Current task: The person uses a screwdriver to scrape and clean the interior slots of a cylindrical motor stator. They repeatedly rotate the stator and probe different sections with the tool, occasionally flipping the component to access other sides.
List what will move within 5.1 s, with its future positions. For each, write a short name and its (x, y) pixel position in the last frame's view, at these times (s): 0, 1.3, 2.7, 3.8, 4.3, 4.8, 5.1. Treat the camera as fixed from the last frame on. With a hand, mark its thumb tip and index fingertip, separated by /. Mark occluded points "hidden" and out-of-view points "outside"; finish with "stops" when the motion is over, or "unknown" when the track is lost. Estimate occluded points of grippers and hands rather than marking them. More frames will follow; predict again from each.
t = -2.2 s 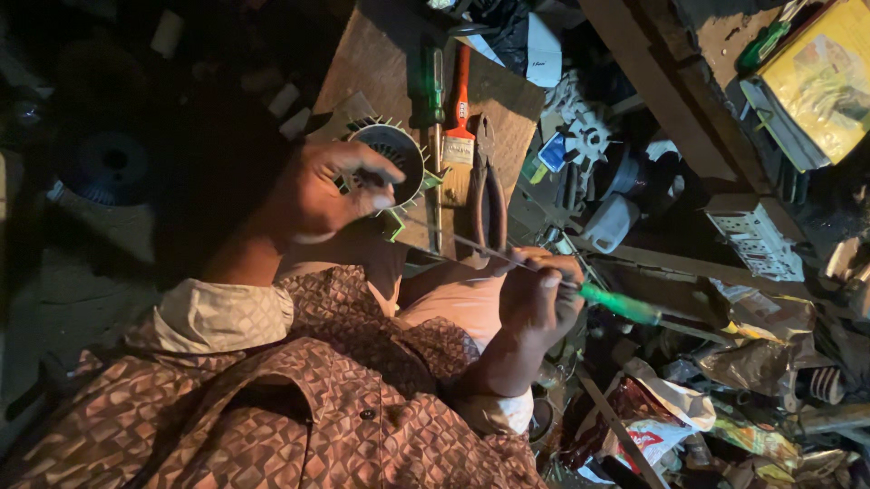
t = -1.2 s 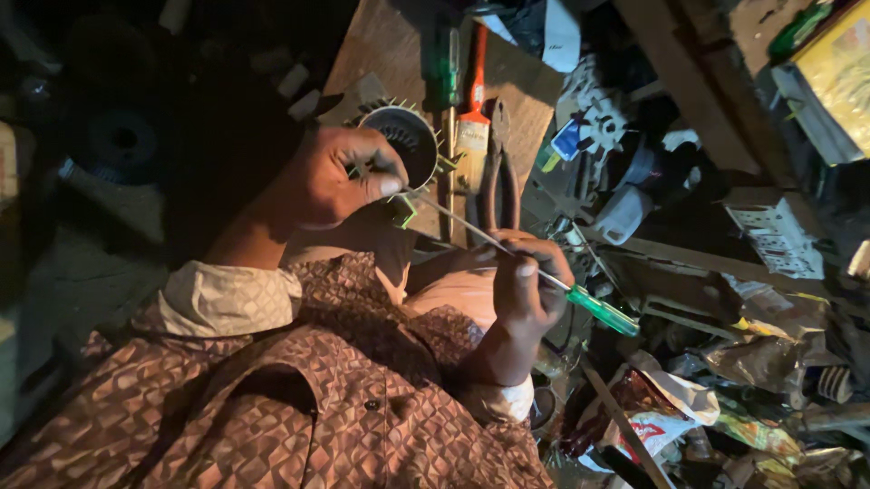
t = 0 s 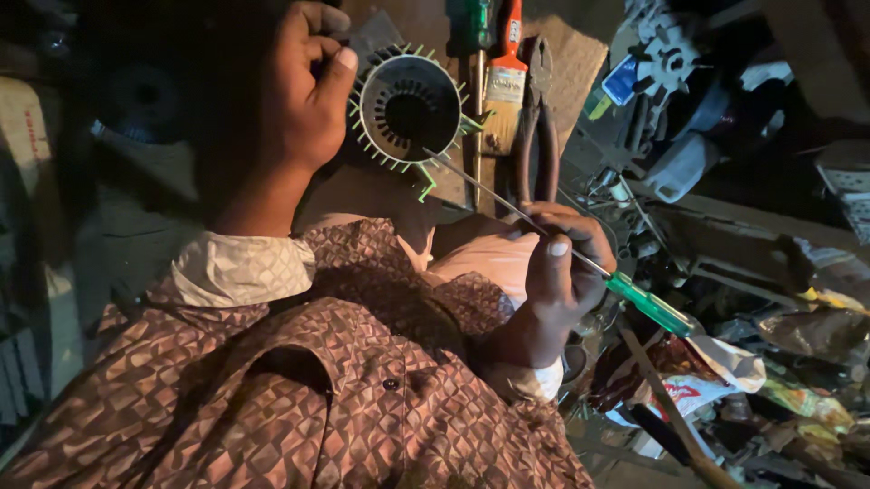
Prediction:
long screwdriver with green handle: (559, 242) (485, 210) (480, 230) (391, 226) (452, 244) (459, 225) (460, 224)
right hand: (562, 237)/(547, 218) (455, 174)/(454, 168) (444, 187)/(449, 178) (386, 200)/(389, 187) (431, 211)/(432, 186) (436, 198)/(439, 184) (438, 198)/(438, 186)

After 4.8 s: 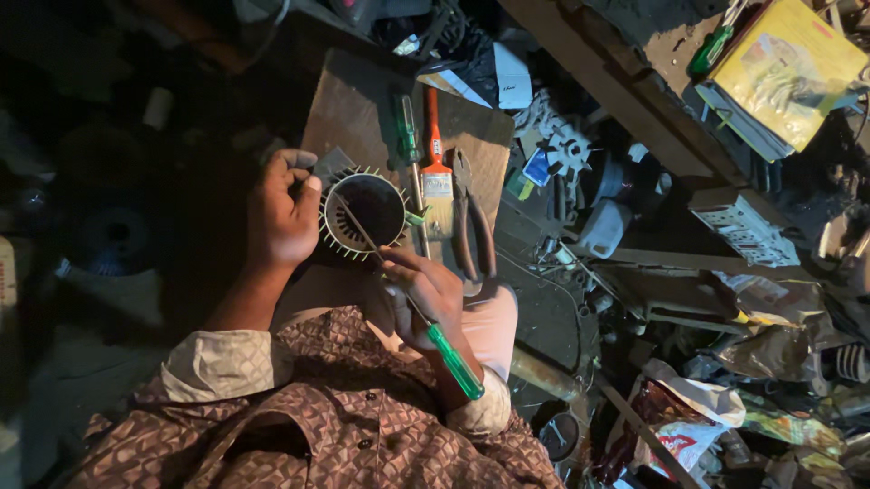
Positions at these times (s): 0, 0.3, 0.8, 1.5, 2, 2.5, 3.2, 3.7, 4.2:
long screwdriver with green handle: (412, 300) (412, 299) (413, 292) (370, 314) (394, 303) (457, 234) (343, 324) (340, 319) (374, 311)
right hand: (390, 280)/(390, 269) (391, 280)/(390, 270) (390, 272)/(392, 266) (357, 284)/(358, 271) (377, 279)/(378, 274) (421, 215)/(413, 222) (340, 306)/(343, 291) (326, 306)/(338, 292) (358, 291)/(359, 273)

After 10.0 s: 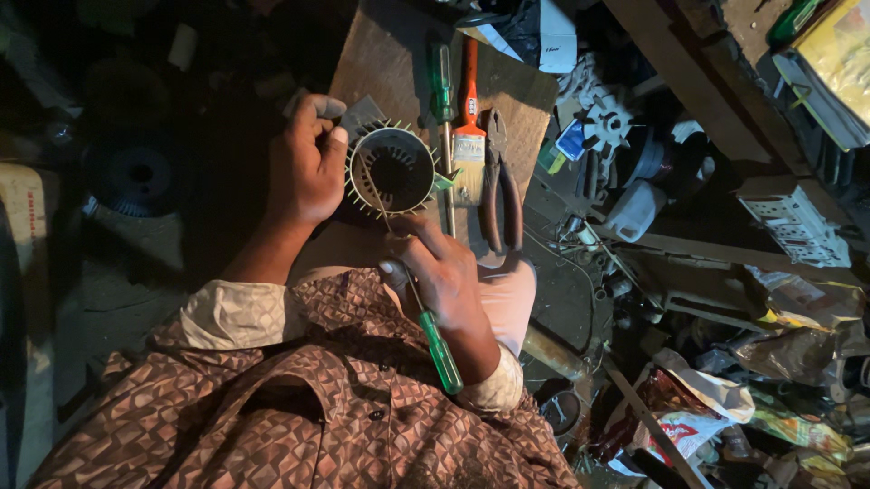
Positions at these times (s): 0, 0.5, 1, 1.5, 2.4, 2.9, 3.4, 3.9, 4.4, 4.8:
long screwdriver with green handle: (411, 280) (407, 280) (425, 269) (429, 268) (427, 274) (446, 265) (444, 260) (420, 256) (439, 263) (438, 259)
right hand: (387, 262)/(393, 245) (380, 262)/(390, 246) (411, 252)/(409, 233) (402, 246)/(408, 231) (402, 247)/(400, 227) (420, 244)/(426, 232) (414, 237)/(423, 228) (398, 225)/(402, 217) (410, 241)/(409, 226) (408, 239)/(409, 226)

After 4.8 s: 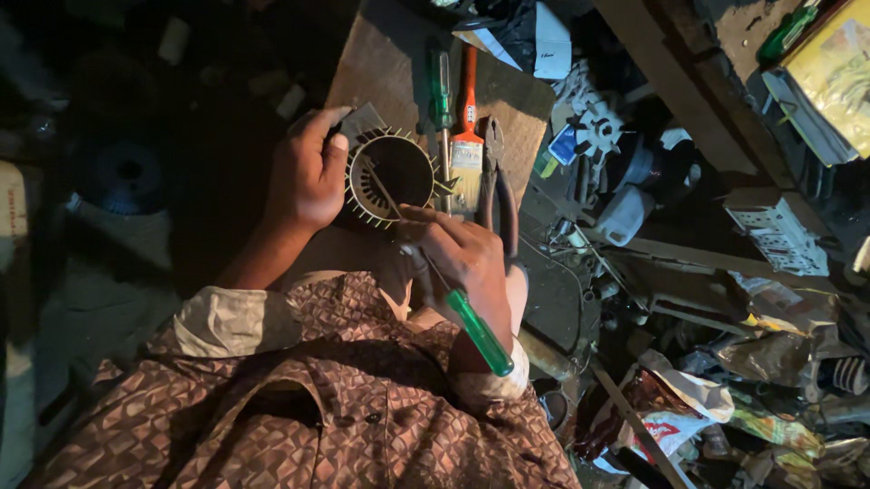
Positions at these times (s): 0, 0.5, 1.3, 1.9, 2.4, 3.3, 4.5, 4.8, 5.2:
long screwdriver with green handle: (435, 268) (465, 276) (467, 278) (464, 286) (463, 285) stops
right hand: (405, 247)/(407, 234) (438, 253)/(444, 240) stops

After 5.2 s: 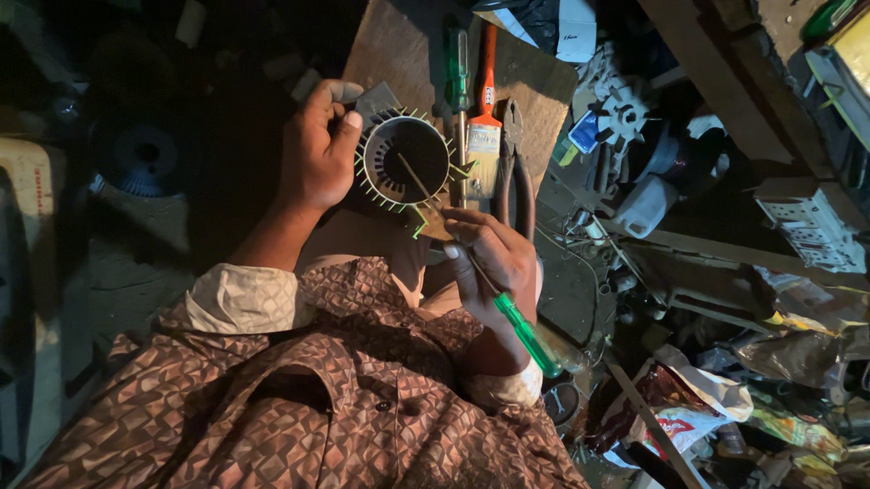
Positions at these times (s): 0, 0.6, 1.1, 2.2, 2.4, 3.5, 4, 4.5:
long screwdriver with green handle: (477, 265) (477, 265) (475, 266) (492, 251) (470, 247) (509, 258) (551, 298) (552, 298)
cylindrical finned motor stator: (405, 160) (406, 159) (403, 160) (401, 160) (400, 160) (401, 155) (409, 138) (404, 136)
left hand: (357, 114)/(359, 95) (358, 114)/(359, 93) (353, 113)/(355, 92) (352, 114)/(357, 90) (354, 112)/(359, 88) (355, 100)/(347, 108) (419, 168)/(406, 136) (405, 198)/(363, 105)
right hand: (447, 243)/(454, 229) (445, 241)/(454, 229) (445, 241)/(453, 229) (468, 221)/(472, 211) (435, 206)/(435, 209) (492, 238)/(489, 224) (529, 270)/(523, 250) (538, 278)/(532, 255)

